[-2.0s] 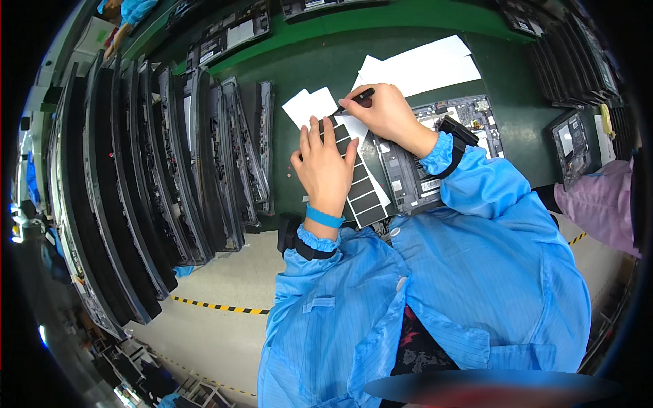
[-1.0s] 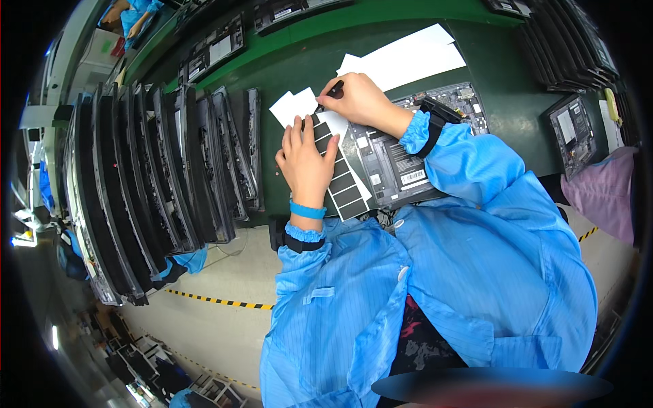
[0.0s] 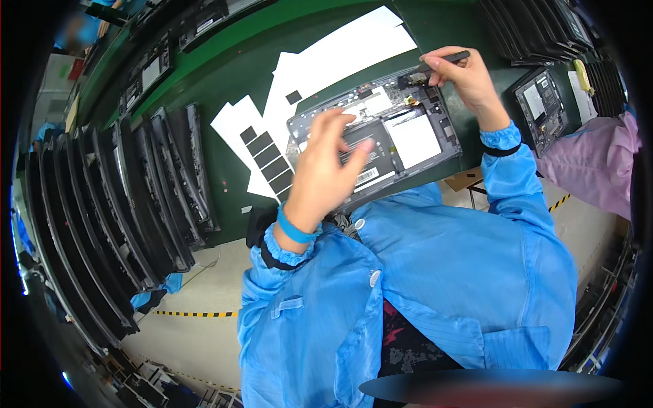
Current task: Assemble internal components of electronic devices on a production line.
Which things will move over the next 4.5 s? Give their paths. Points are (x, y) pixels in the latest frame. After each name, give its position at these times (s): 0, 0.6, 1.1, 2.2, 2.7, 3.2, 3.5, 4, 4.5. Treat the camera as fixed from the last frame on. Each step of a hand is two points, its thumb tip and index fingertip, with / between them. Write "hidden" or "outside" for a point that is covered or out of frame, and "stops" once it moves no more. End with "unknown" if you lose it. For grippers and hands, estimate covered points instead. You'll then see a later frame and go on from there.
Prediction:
black tweezers: (441, 62) (431, 69) (425, 72) (445, 102) outside (404, 0) (391, 36) (411, 23) hidden
open laptop chassis with battery: (375, 138) (375, 138) (375, 138) (379, 127) outside outside stops
open laptop chassis with battery: (217, 17) (217, 17) (217, 17) (217, 17) (217, 17) (204, 20) (194, 20) outside (408, 74)
small black tape piece: (403, 82) (400, 95) (397, 94) hidden hidden hidden hidden hidden hidden
left hand: (365, 144)/(353, 121) (416, 146)/(416, 124) (415, 148)/(417, 121) (321, 172)/(306, 168) (236, 83)/(234, 65) (203, 35)/(203, 39) (225, 26)/(211, 27) outside (350, 163)/(329, 138)
right hand: (428, 61)/(421, 58) (421, 70)/(415, 70) (418, 71)/(413, 72) (440, 109)/(439, 90) outside outside (389, 50)/(385, 32) (397, 20)/(395, 4) (487, 73)/(475, 54)

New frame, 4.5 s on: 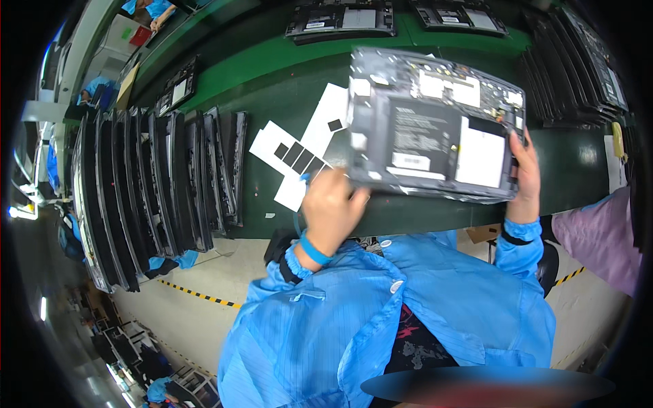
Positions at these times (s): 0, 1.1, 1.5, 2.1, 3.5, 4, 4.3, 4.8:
black tweezers: hidden (371, 103) (374, 108) (374, 108) (441, 120) (436, 123) stops
open laptop chassis with battery: (434, 124) (396, 180) stops
small black square sticker: (335, 125) (335, 125) (335, 125) (334, 122) (402, 136) (400, 132) (401, 131) hidden
left hand: (367, 196)/(353, 170) (350, 157)/(349, 127) (352, 154)/(353, 127) (352, 154)/(353, 129) (390, 140)/(384, 144) (392, 135)/(383, 145) stops
right hand: (509, 132)/(503, 111) (361, 105)/(362, 105) (364, 108)/(366, 107) (364, 106)/(362, 103) (430, 121)/(425, 120) (425, 122)/(423, 122) stops

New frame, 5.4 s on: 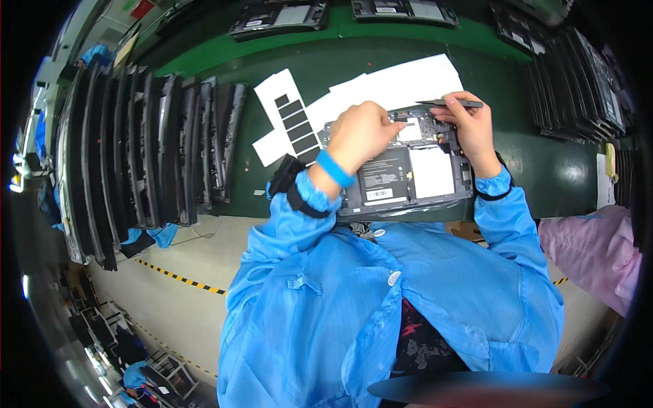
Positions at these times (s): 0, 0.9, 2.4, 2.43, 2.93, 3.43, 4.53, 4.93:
black tweezers: (449, 103) (307, 77) (409, 124) stops
small black tape piece: hidden (290, 96) (371, 137) (371, 137) (367, 138) (371, 136) stops
left hand: (395, 123)/(376, 134) (309, 113)/(285, 96) (366, 185)/(372, 167) (366, 184)/(372, 166) (374, 187)/(379, 163) (372, 186)/(380, 163) stops
right hand: (446, 98)/(441, 99) (299, 79)/(301, 79) (399, 123)/(396, 121) (400, 122)/(396, 120) (399, 122)/(394, 122) (401, 121)/(396, 120) (404, 115)/(400, 118) (399, 119)/(393, 117)

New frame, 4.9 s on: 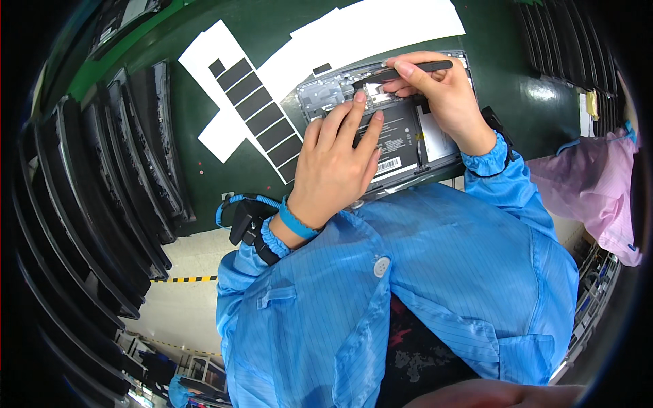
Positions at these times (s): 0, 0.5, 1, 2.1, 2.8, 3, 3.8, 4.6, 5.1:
black tweezers: (406, 72) (408, 77) (416, 83) (400, 56) (397, 54) (395, 40) (248, 27) (245, 26) (478, 51)
small black tape piece: (358, 86) (359, 92) (370, 111) (365, 92) (360, 85) hidden hidden hidden hidden
small black tape piece: (216, 67) (216, 67) (216, 67) (216, 67) (216, 67) (216, 67) hidden (209, 59) (436, 60)
left hand: (371, 150)/(378, 117) (367, 152)/(374, 129) (370, 151)/(373, 129) (368, 152)/(376, 132) (376, 155)/(383, 113) (379, 153)/(383, 106) (254, 75)/(213, 60) (262, 77)/(215, 60) (387, 99)/(379, 70)
right hand: (398, 66)/(385, 61) (409, 69)/(396, 65) (415, 77)/(401, 76) (393, 51)/(384, 54) (391, 49)/(383, 51) (393, 37)/(381, 38) (234, 32)/(242, 29) (235, 26)/(235, 28) (471, 43)/(457, 38)

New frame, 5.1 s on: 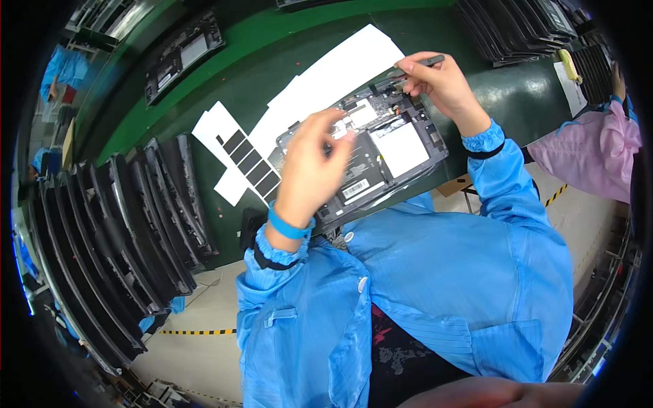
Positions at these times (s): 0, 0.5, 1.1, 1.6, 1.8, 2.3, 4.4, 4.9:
black tweezers: (413, 67) (416, 84) (413, 83) (414, 83) (419, 70) (436, 107) (417, 87) (416, 85)
small black tape piece: (374, 90) (386, 108) (383, 101) (384, 98) hidden hidden (385, 101) (385, 99)
left hand: (344, 133)/(335, 113) (407, 154)/(405, 131) (404, 157)/(403, 140) (412, 156)/(407, 119) (414, 154)/(408, 116) (315, 196)/(295, 172) (407, 158)/(409, 135) (408, 157)/(410, 133)
right hand: (403, 63)/(394, 64) (410, 80)/(403, 81) (407, 82)/(401, 82) (408, 78)/(401, 78) (417, 66)/(406, 64) (436, 113)/(429, 102) (410, 86)/(404, 83) (409, 84)/(402, 81)

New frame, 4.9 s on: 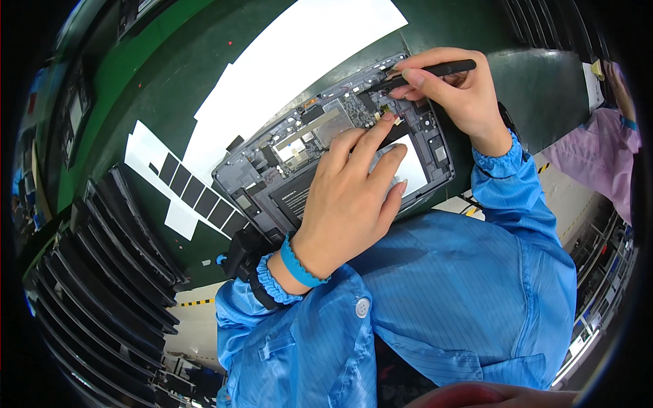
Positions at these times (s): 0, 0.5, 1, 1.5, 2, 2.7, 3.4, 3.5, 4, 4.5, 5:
black tweezers: (420, 75) (423, 80) (423, 81) (417, 61) (435, 90) hidden hidden hidden hidden hidden hidden
open laptop chassis with battery: (334, 155) (334, 155) (334, 155) (334, 155) (338, 160) outside (131, 13) (107, 38) (136, 23) outside hidden
open laptop chassis with battery: hidden hidden hidden hidden (36, 187) (70, 126) hidden hidden hidden hidden (329, 199)
left hand: (395, 183)/(401, 151) (394, 185)/(400, 155) (394, 189)/(401, 161) (403, 184)/(407, 138) (293, 226)/(259, 199) (100, 73)/(111, 77) unknown
right hand: (408, 74)/(396, 65) (417, 75)/(404, 72) (418, 76)/(404, 70) (417, 62)/(402, 54) (433, 110)/(428, 82) outside outside (116, 0)/outside outside outside unknown

